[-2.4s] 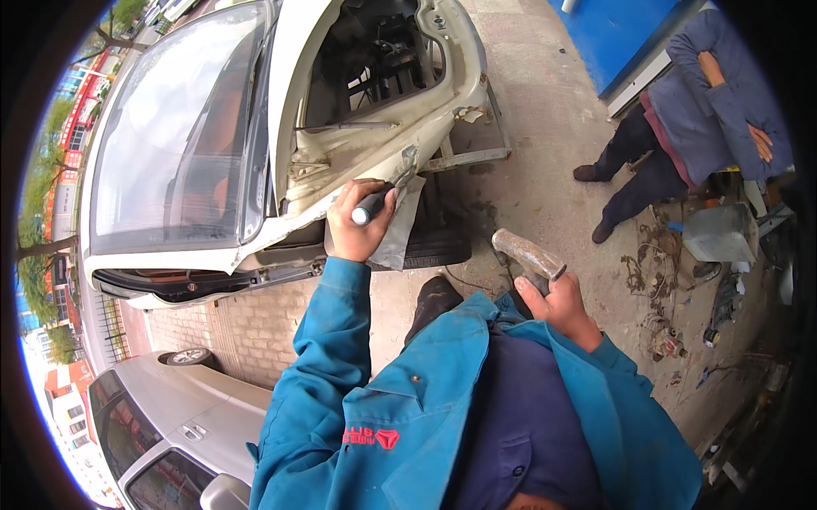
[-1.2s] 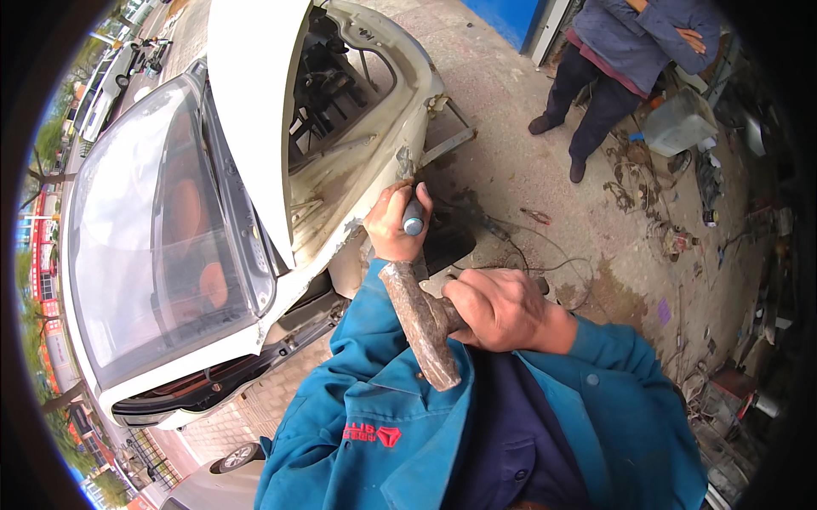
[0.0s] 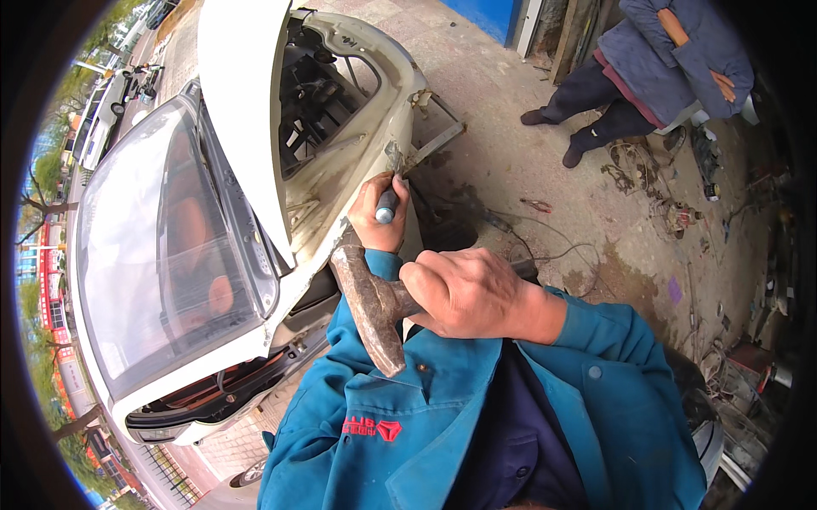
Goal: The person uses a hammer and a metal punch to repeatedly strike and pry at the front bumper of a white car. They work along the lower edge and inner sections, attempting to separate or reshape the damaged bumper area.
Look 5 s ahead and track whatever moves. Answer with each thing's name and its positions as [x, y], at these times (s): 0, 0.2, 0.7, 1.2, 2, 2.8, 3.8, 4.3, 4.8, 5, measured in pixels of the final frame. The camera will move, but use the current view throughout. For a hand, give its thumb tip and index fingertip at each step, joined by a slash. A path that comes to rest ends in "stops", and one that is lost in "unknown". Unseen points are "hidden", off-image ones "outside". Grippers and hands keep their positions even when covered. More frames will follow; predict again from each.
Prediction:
metal hammer with dark handle: [377, 301] [381, 288] [371, 298] [348, 294] [394, 273] [438, 251] [455, 246] [452, 249] [452, 243] [454, 241]
black-handled metal punch with teal cap: [388, 199] [385, 200] [379, 206] [355, 199] [327, 181] [350, 168] [352, 212] [361, 204] [383, 202] [383, 201]
left hand: [398, 179]/[390, 180] [397, 180]/[388, 178] [391, 186]/[384, 180] [368, 185]/[362, 181] [333, 169]/[298, 179] [349, 173]/[319, 183] [352, 222]/[337, 220] [368, 213]/[353, 212] [388, 222]/[373, 192] [391, 215]/[384, 201]
right hand: [418, 305]/[429, 282] [417, 301]/[427, 278] [411, 299]/[423, 281] [393, 290]/[401, 271] [418, 291]/[437, 268] [455, 270]/[473, 256] [469, 265]/[488, 252] [466, 269]/[484, 255] [466, 264]/[483, 250] [467, 262]/[484, 248]

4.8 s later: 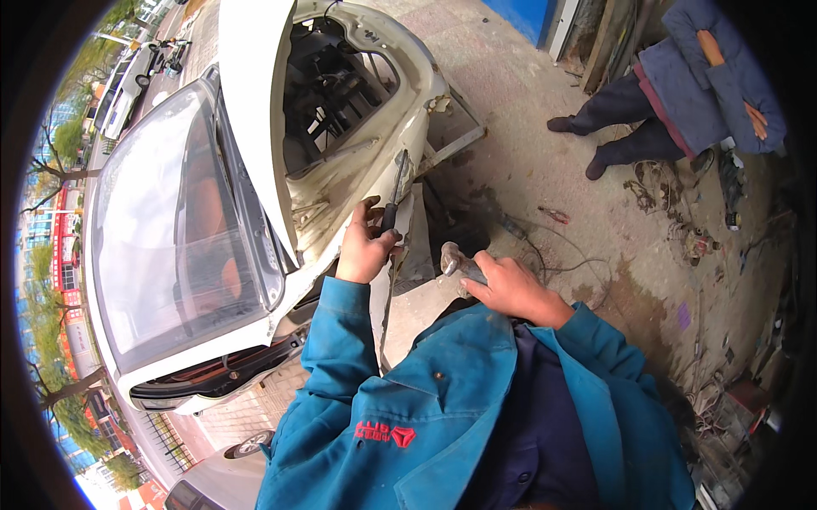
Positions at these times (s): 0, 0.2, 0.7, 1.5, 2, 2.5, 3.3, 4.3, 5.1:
metal hammer with dark handle: [454, 260] [456, 258] [461, 256] [453, 254] [487, 244] [505, 250] [500, 245] [473, 228] [496, 251]
black-handled metal punch with teal cap: [389, 212] [389, 213] [385, 208] [380, 184] [436, 199] [445, 203] [445, 202] [438, 191] [433, 204]
left hand: [393, 232]/[382, 200] [395, 228]/[390, 213] [388, 230]/[384, 212] [385, 199]/[381, 181] [453, 181]/[433, 183] [456, 178]/[442, 183] [456, 176]/[443, 180] [438, 170]/[431, 172] [444, 174]/[434, 180]
right hand: [465, 283]/[485, 270] [466, 281]/[486, 268] [468, 278]/[486, 266] [461, 279]/[481, 265] [483, 270]/[500, 257] [492, 274]/[502, 251] [485, 270]/[497, 246] [479, 263]/[490, 243] [481, 276]/[495, 251]

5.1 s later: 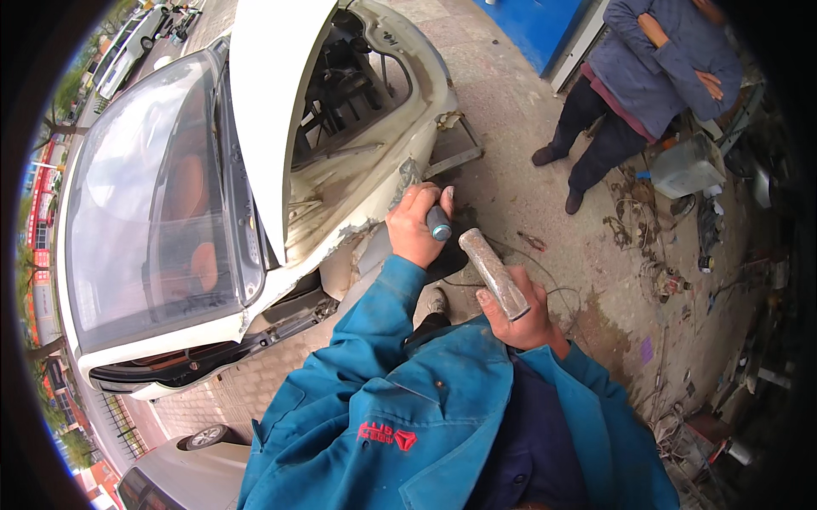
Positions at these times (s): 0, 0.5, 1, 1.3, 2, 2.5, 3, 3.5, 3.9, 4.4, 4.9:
metal hammer with dark handle: [494, 274] [464, 263] [472, 279] [477, 278] [480, 280] [479, 277] [477, 274] [478, 275] [481, 278] [461, 271] [483, 272]
right hand: [476, 297]/[494, 275] [468, 294]/[478, 264] [462, 299]/[474, 272] [468, 297]/[478, 268] [472, 299]/[480, 270] [472, 298]/[479, 267] stops

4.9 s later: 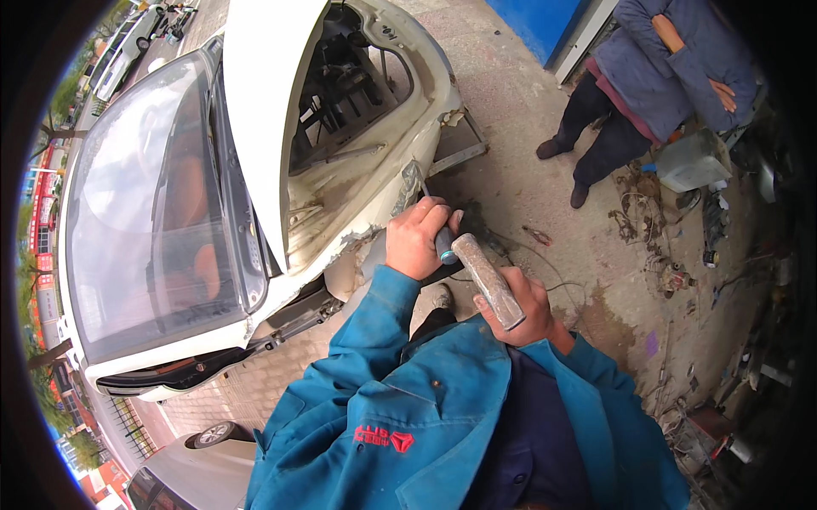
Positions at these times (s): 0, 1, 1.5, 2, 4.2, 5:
metal hammer with dark handle: [489, 282] [548, 208] [557, 198] [550, 204] [563, 206] [573, 207]
black-handled metal punch with teal cap: [442, 240] [468, 209] [471, 234] [465, 235] [490, 151] [492, 146]
left hand: [458, 215]/[448, 215] [479, 187]/[471, 185] [474, 203]/[468, 204] [471, 203]/[464, 204] [501, 134]/[481, 136] [503, 127]/[483, 131]
right hand: [479, 305]/[489, 274] [545, 228]/[548, 215] [559, 217]/[557, 208] [555, 223]/[558, 215] [547, 229]/[550, 215] [550, 223]/[552, 209]

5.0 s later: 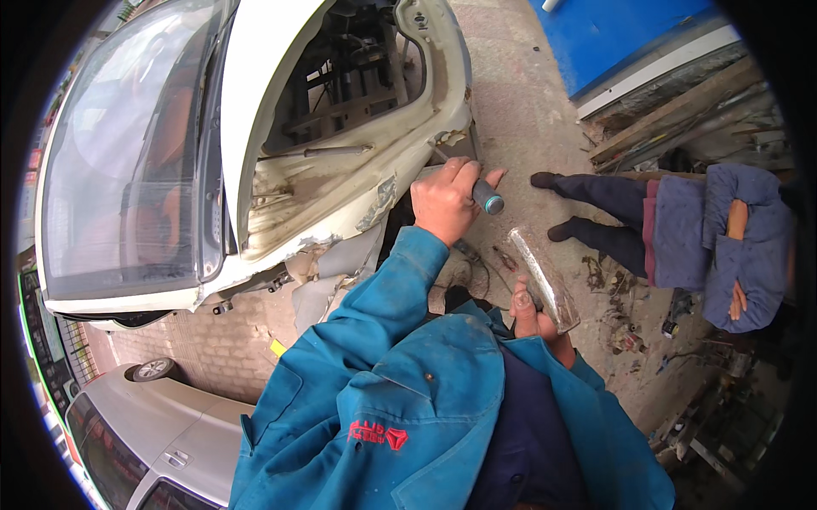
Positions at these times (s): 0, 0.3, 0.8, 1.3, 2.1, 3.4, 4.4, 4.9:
metal hammer with dark handle: [540, 280] [526, 254] [534, 259] [512, 225] [563, 240] [603, 162] [573, 61] [555, 66]
black-handled metal punch with teal cap: [480, 191] [478, 180] [476, 194] [456, 176] [485, 193] [508, 118] [497, 96] [498, 100]
left hand: [500, 175]/[477, 172] [494, 166]/[473, 167] [494, 173]/[474, 172] [474, 155]/[453, 162] [499, 173]/[477, 174] [518, 105]/[500, 121] [494, 83]/[487, 101] [489, 91]/[484, 105]
right hand: [511, 290]/[519, 273] [502, 274]/[509, 263] [511, 278]/[514, 268] [498, 260]/[505, 249] [549, 257]/[539, 254] [589, 180]/[576, 182] [573, 74]/[560, 83] [558, 81]/[551, 94]

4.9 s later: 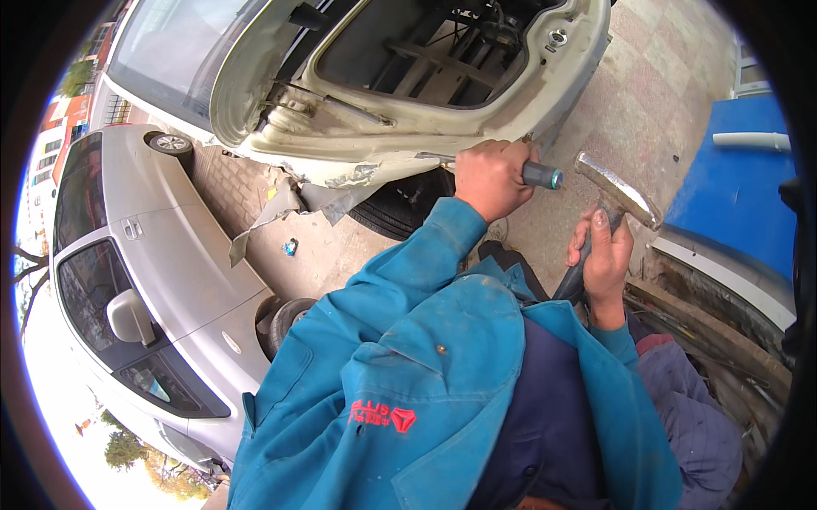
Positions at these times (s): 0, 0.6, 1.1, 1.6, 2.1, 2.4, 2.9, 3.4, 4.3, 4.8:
metal hammer with dark handle: [615, 195] [641, 204] [586, 174] [609, 184] [592, 188] [649, 208] [601, 185] [595, 181] [591, 194] [602, 190]
black-handled metal punch with teal cap: [530, 173] [522, 153] [511, 149] [520, 164] [514, 155] [513, 154] [514, 173] [503, 157] [504, 165] [504, 156]
left hand: [531, 158]/[511, 167] [526, 145]/[511, 152] [511, 142]/[498, 147] [521, 161]/[514, 158] [517, 142]/[504, 152] [513, 141]/[501, 151] [518, 156]/[502, 166] [508, 143]/[491, 156] [510, 152]/[493, 163] [508, 144]/[493, 154]
right hand: [598, 212]/[584, 215] [612, 210]/[595, 208] [588, 196]/[575, 200] [591, 198]/[581, 207] [579, 208]/[568, 225] [610, 212]/[592, 211] [583, 203]/[569, 210] [579, 206]/[568, 209] [574, 213]/[561, 226] [585, 211]/[572, 208]

